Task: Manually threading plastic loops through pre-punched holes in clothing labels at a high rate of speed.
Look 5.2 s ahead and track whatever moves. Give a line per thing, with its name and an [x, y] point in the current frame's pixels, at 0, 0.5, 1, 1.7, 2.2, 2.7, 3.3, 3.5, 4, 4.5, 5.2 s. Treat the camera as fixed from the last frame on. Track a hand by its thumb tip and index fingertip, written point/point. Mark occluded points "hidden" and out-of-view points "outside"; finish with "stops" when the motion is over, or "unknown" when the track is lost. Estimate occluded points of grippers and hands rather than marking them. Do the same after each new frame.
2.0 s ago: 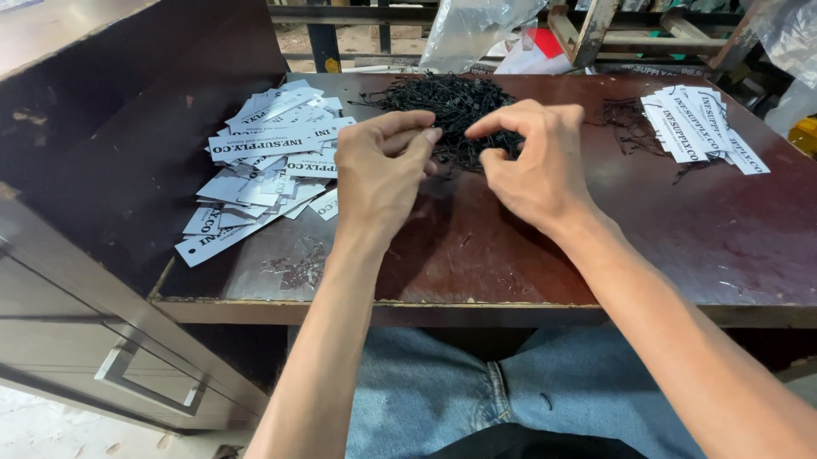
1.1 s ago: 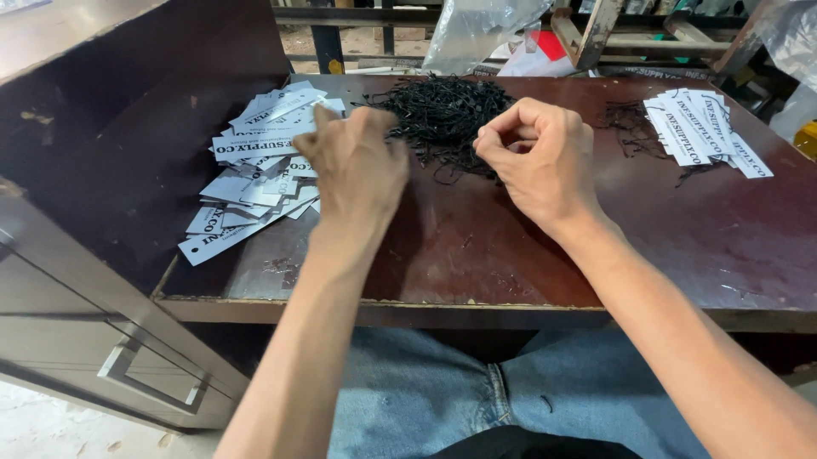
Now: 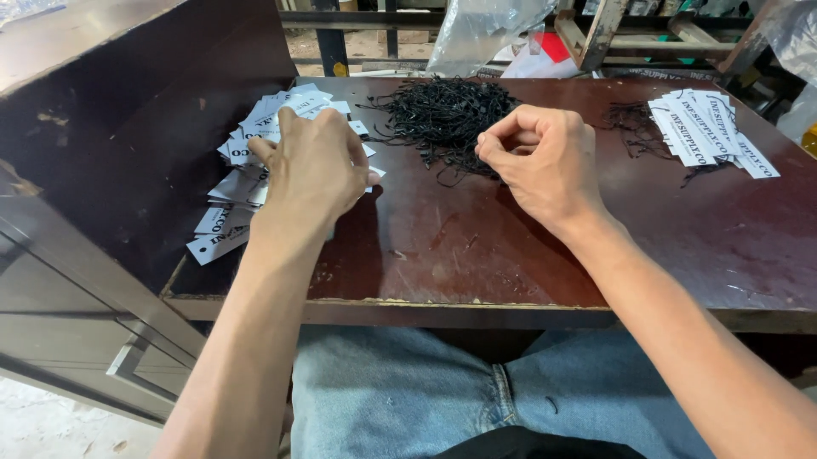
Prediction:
white INF.SUPPLY.CO label: [355, 150] [370, 160] [422, 177] [437, 185] [455, 184] [468, 180] [467, 183] [466, 184] [471, 183] stops
black plastic loop string: [477, 152] [473, 155] [469, 148] [474, 151] [479, 147] [483, 142] [468, 138] stops
left hand: [368, 178]/[361, 176] [390, 142]/[381, 147] [468, 134]/[454, 132] [462, 150]/[464, 126] [466, 140]/[463, 124] [473, 138]/[465, 129] [465, 135]/[462, 126] [465, 142]/[462, 129] [463, 146]/[460, 133] [465, 153]/[467, 129] [461, 155]/[465, 126]
right hand: [486, 135]/[479, 142] [471, 146]/[480, 144] [463, 146]/[475, 134] [472, 144]/[474, 124] [461, 146]/[468, 119] [468, 142]/[481, 111] [456, 144]/[464, 126] [457, 143]/[463, 125] [459, 147]/[467, 123] [460, 139]/[470, 124] [453, 142]/[458, 120]

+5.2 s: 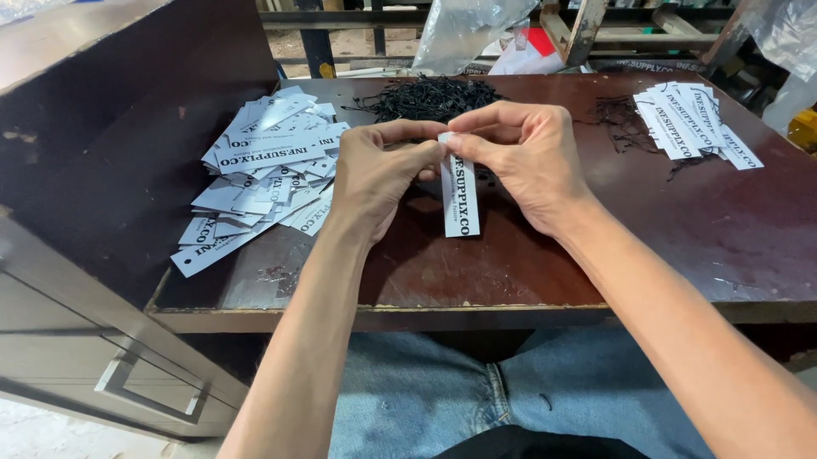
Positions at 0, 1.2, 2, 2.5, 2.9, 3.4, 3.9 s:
white INF.SUPPLY.CO label: [460, 185] [445, 183] [453, 177] [436, 151] [421, 137] [445, 142] [434, 131]
black plastic loop string: [449, 140] [444, 135] [459, 129] [464, 112] [474, 105] [435, 122] [420, 107]
left hand: [446, 157]/[450, 127] [444, 139]/[441, 124] [440, 133]/[442, 130] [404, 117]/[406, 121] [380, 112]/[384, 114] [414, 116]/[412, 117] [398, 103]/[394, 107]
right hand: [438, 144]/[443, 122] [445, 136]/[436, 123] [466, 127]/[464, 123] [517, 105]/[521, 93] [572, 99]/[577, 95] [481, 154]/[478, 138] [465, 156]/[468, 159]

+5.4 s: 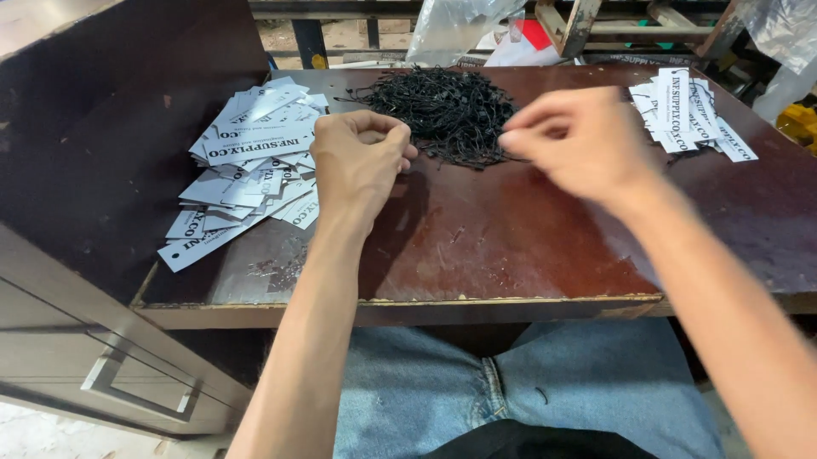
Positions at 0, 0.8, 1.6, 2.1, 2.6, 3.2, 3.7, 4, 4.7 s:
black plastic loop string: hidden [440, 136] [441, 138] [432, 134] [440, 116] [449, 108] [408, 113] [435, 136] [428, 159]
left hand: [400, 134]/[415, 138] [435, 123]/[442, 123] [441, 125]/[444, 136] [424, 118]/[432, 140] [392, 106]/[407, 115] [371, 99]/[384, 114] [380, 98]/[389, 106] [424, 120]/[434, 123] [350, 186]/[344, 172]
right hand: [503, 142]/[504, 133] [436, 134]/[440, 142] [447, 130]/[458, 102] [438, 140]/[452, 99] [481, 118]/[476, 112] [538, 101]/[520, 106] [541, 118]/[503, 106] [423, 138]/[420, 128] [431, 153]/[425, 158]

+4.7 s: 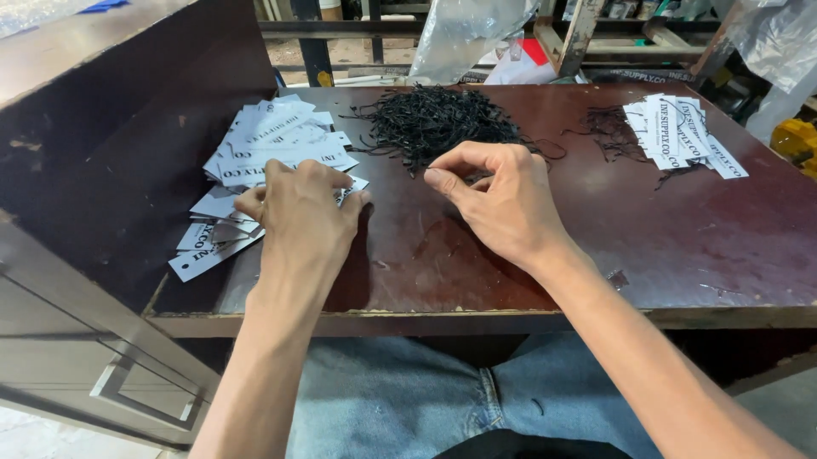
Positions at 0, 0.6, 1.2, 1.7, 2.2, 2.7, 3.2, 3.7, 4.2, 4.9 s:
white INF.SUPPLY.CO label: hidden hidden [325, 146] [367, 137] [433, 154] [434, 162] [433, 185] [422, 191] [431, 187] [426, 211]
black plastic loop string: [428, 176] [426, 179] [422, 179] [425, 178] [453, 178] [456, 155] [464, 157] [468, 181] [459, 179] [461, 182]
left hand: [353, 201]/[348, 187] [342, 194]/[329, 173] [348, 158]/[346, 155] [387, 124]/[377, 141] [441, 139]/[446, 147] [450, 145]/[453, 146] [463, 148]/[456, 137] [446, 151]/[453, 142] [435, 157]/[445, 153] [439, 177]/[442, 151]
right hand: [430, 171]/[425, 175] [431, 177]/[422, 179] [429, 183]/[415, 184] [421, 177]/[420, 187] [449, 173]/[442, 184] [449, 150]/[445, 153] [453, 145]/[445, 145] [445, 143]/[442, 142] [437, 149]/[436, 146] [441, 153]/[440, 142]

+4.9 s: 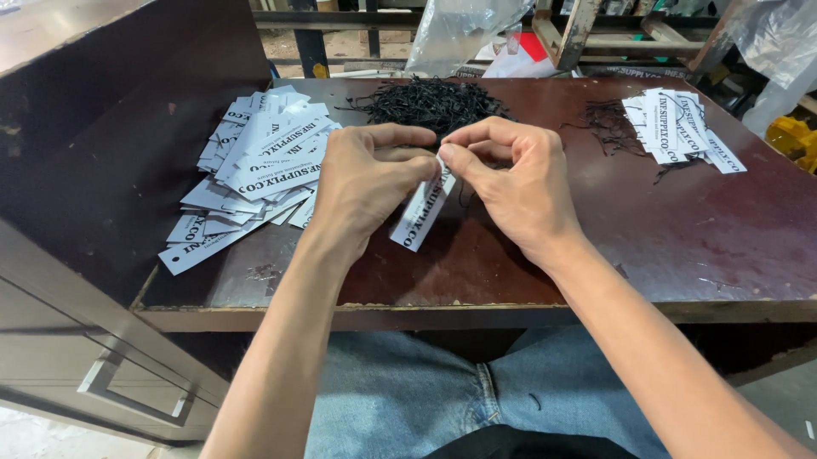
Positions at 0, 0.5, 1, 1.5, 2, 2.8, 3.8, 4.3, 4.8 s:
white INF.SUPPLY.CO label: [423, 204] [399, 196] [363, 158] [331, 139] [329, 125] [616, 74] [686, 122] stops
black plastic loop string: [458, 176] [432, 150] [400, 133] [378, 128] [321, 115] hidden [676, 110] stops
left hand: [436, 170]/[439, 143] [394, 175]/[397, 138] [339, 141]/[331, 117] [302, 123]/[288, 110] [298, 112]/[285, 102] [373, 135]/[377, 137] [386, 160]/[394, 162] [412, 158]/[418, 140] [418, 150]/[428, 144]
right hand: [438, 145]/[437, 134] [453, 143]/[451, 133] [453, 146]/[451, 138] [455, 148]/[451, 142] [450, 168]/[442, 152] [637, 115]/[645, 99] [449, 157]/[430, 152] [440, 136]/[445, 150] [445, 122]/[448, 136]

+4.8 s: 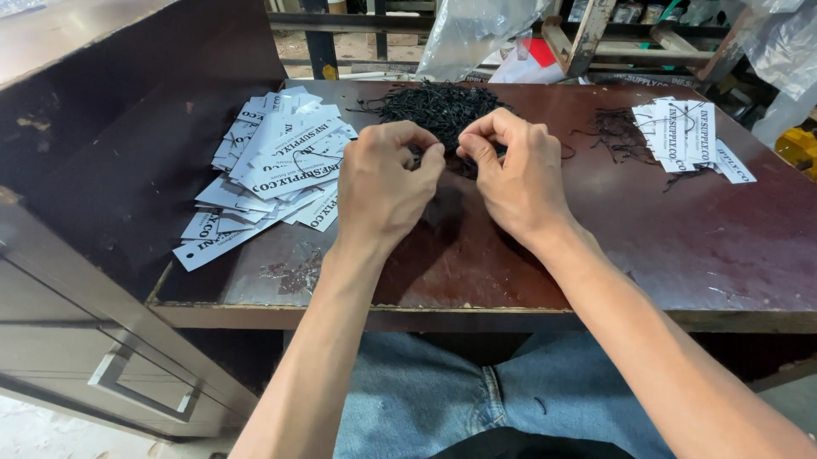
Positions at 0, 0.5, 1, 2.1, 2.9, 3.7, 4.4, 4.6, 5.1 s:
white INF.SUPPLY.CO label: hidden hidden hidden hidden hidden hidden [388, 127] [431, 139] [442, 148]
black plastic loop string: [451, 150] [440, 141] [440, 136] [451, 144] [448, 151] [448, 158] [451, 152] [458, 146] [461, 143]
left hand: [432, 154]/[442, 149] [411, 136]/[426, 138] [402, 137]/[402, 128] [455, 152]/[462, 144] [439, 144]/[455, 152] [322, 137]/[317, 111] [403, 123]/[399, 93] [441, 139]/[430, 111] [449, 149]/[457, 131]
right hand: [459, 127]/[462, 142] [462, 143]/[462, 146] [478, 133]/[471, 129] [444, 135]/[445, 123] [440, 159]/[446, 145] [451, 158]/[452, 152] [452, 146]/[455, 153] [457, 141]/[457, 136] [460, 143]/[460, 136]

